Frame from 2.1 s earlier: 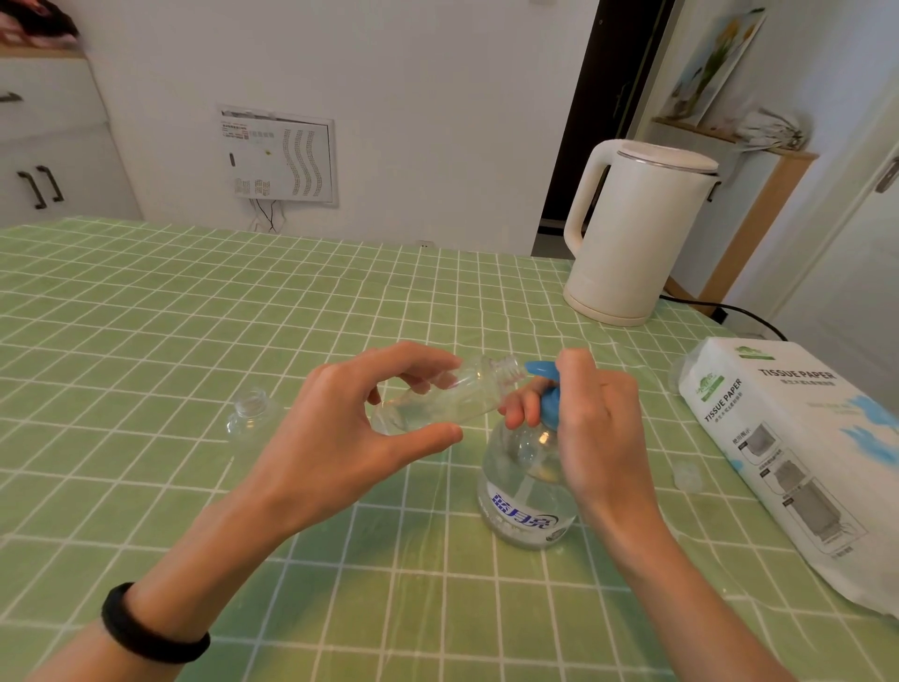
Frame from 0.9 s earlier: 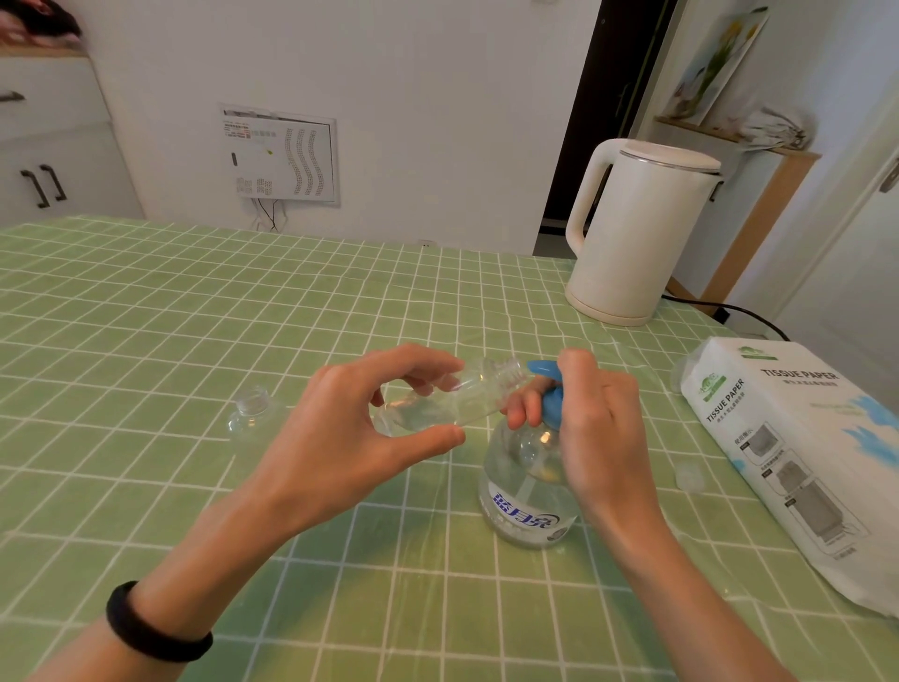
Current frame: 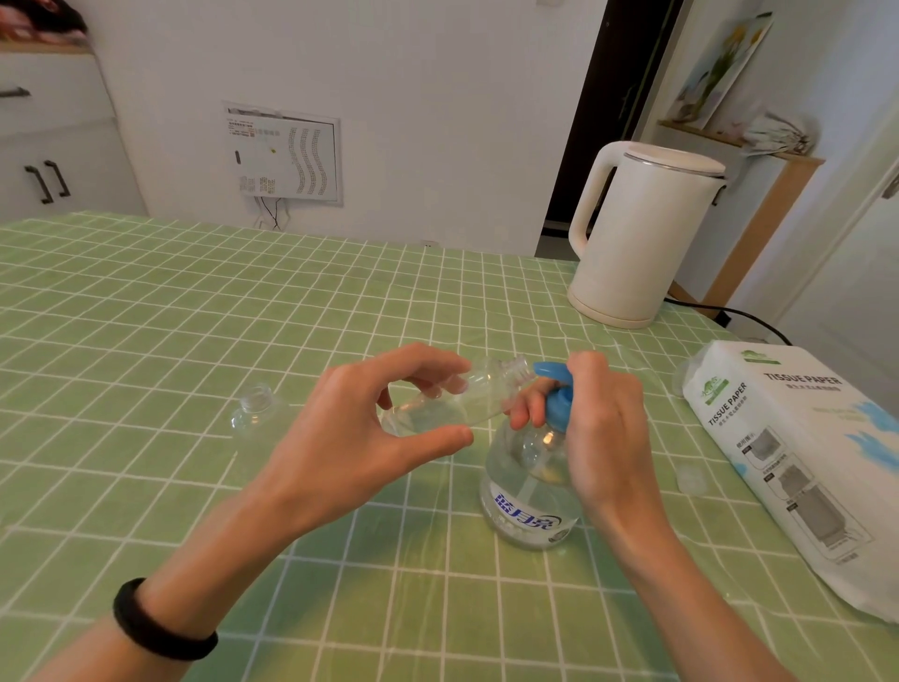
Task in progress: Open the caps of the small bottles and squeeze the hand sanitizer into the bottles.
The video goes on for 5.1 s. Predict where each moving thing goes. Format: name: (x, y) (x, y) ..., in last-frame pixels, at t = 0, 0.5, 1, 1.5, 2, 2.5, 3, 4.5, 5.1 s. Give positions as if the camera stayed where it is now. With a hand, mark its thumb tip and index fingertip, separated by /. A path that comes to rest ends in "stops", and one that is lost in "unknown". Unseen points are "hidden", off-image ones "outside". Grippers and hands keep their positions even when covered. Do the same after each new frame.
right hand: (568, 357)/(544, 430) (573, 351)/(546, 425) (588, 333)/(542, 432) (583, 340)/(540, 430) (569, 361)/(545, 434) (566, 361)/(542, 434) (567, 361)/(543, 435) stops

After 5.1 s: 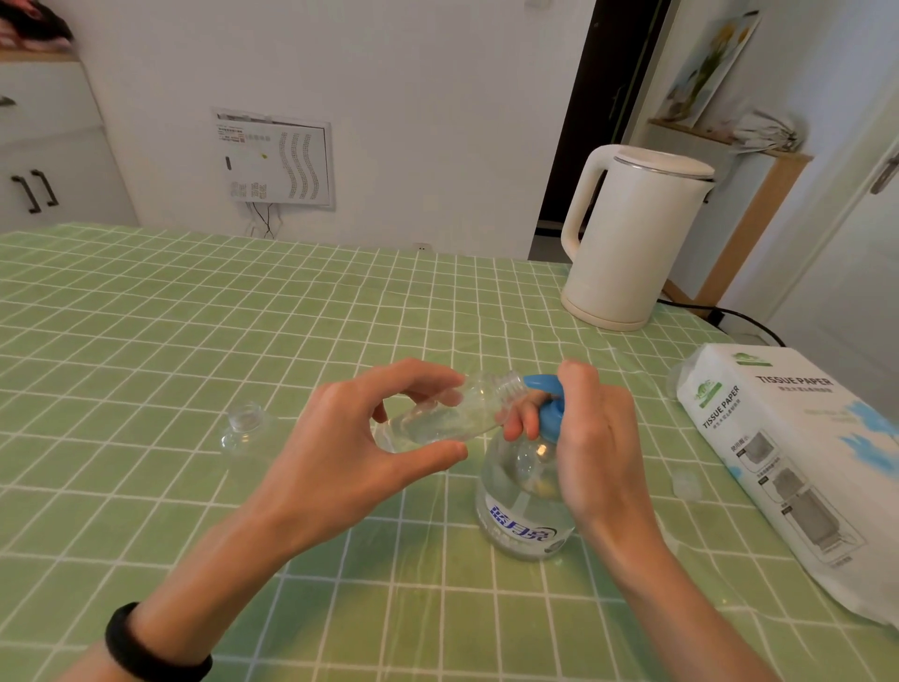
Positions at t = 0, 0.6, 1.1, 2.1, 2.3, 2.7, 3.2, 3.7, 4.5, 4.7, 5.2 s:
right hand: (560, 365)/(537, 445) (563, 359)/(539, 444) (568, 366)/(541, 440) (563, 364)/(538, 446) (600, 329)/(535, 440) (556, 365)/(539, 439) (575, 339)/(538, 442) (571, 366)/(535, 426) (568, 368)/(542, 438) (585, 339)/(532, 444) (572, 353)/(540, 442)

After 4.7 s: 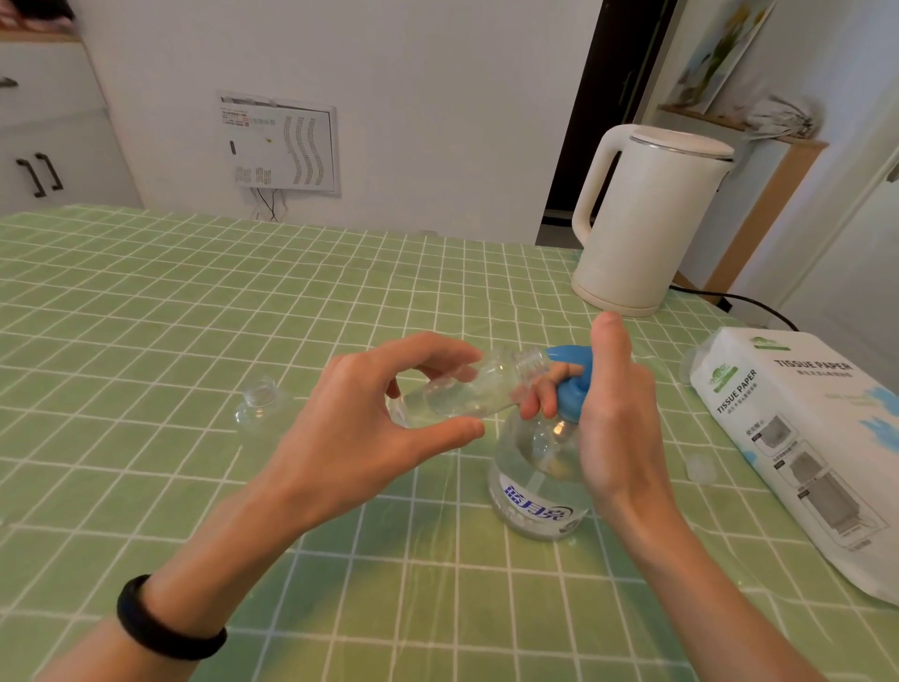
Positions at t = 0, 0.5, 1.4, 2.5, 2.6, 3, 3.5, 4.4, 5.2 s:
right hand: (606, 315)/(550, 421) (592, 330)/(558, 420) (583, 347)/(557, 418) (586, 337)/(557, 420) (582, 345)/(554, 421) (597, 308)/(542, 410) (619, 222)/(566, 266) (553, 346)/(511, 361) (561, 324)/(526, 352)

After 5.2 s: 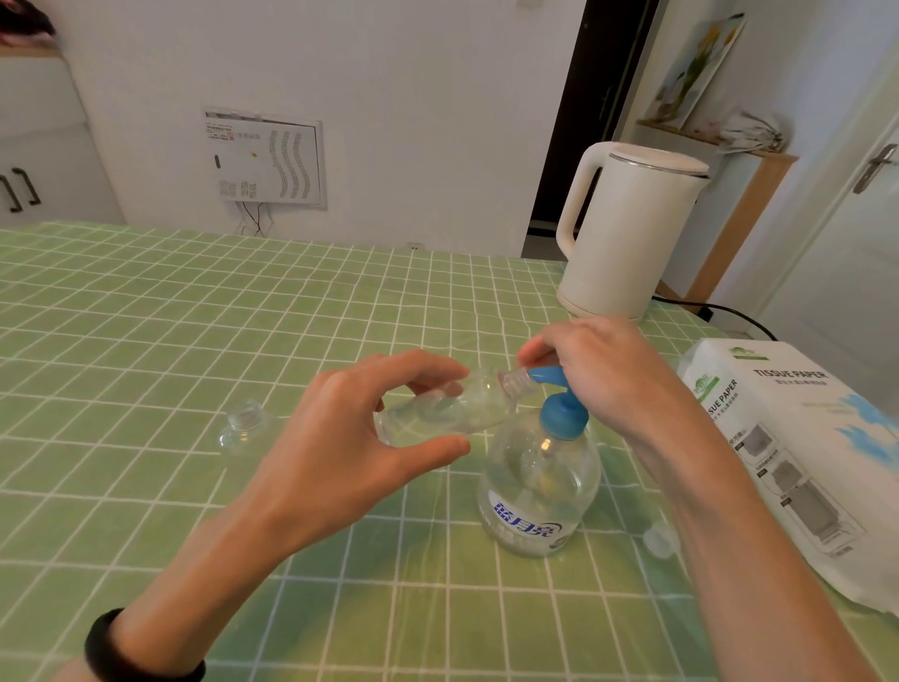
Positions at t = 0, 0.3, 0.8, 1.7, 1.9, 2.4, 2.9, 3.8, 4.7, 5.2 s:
right hand: (546, 339)/(513, 368) (544, 353)/(500, 367) (539, 336)/(508, 371) (539, 359)/(497, 378) (537, 344)/(503, 371) (536, 349)/(502, 372) (528, 359)/(497, 380) (526, 358)/(499, 376) (529, 349)/(503, 380) (536, 359)/(503, 373)

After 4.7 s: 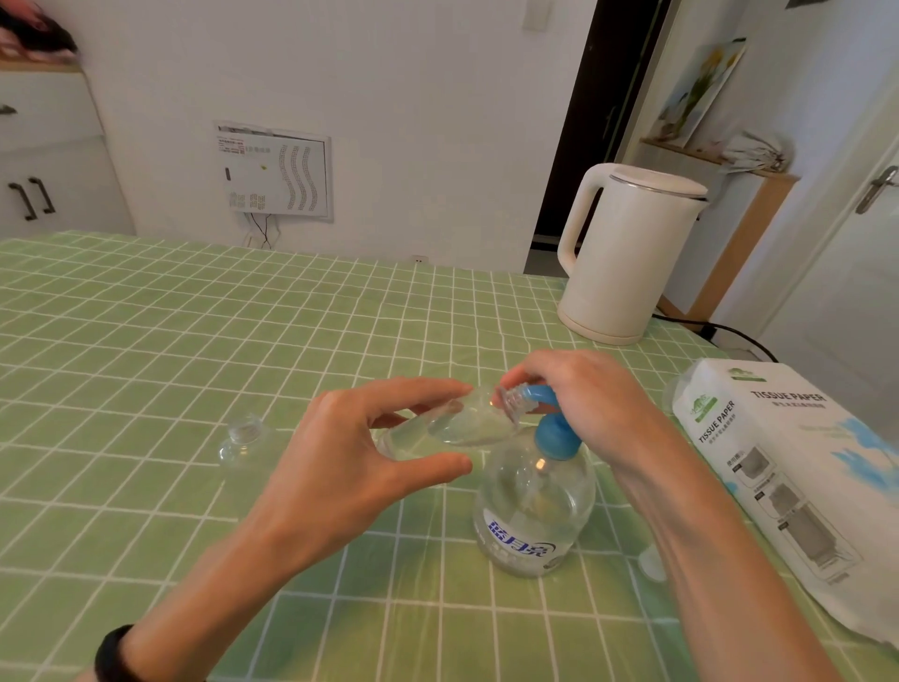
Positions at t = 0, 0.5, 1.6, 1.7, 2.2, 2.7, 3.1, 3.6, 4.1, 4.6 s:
right hand: (526, 367)/(500, 398) (534, 378)/(501, 391) (511, 391)/(488, 411) (523, 378)/(489, 398) (512, 390)/(486, 415) (509, 383)/(487, 398) (511, 366)/(491, 393) (513, 361)/(489, 390) (518, 380)/(491, 408) (515, 388)/(492, 412)

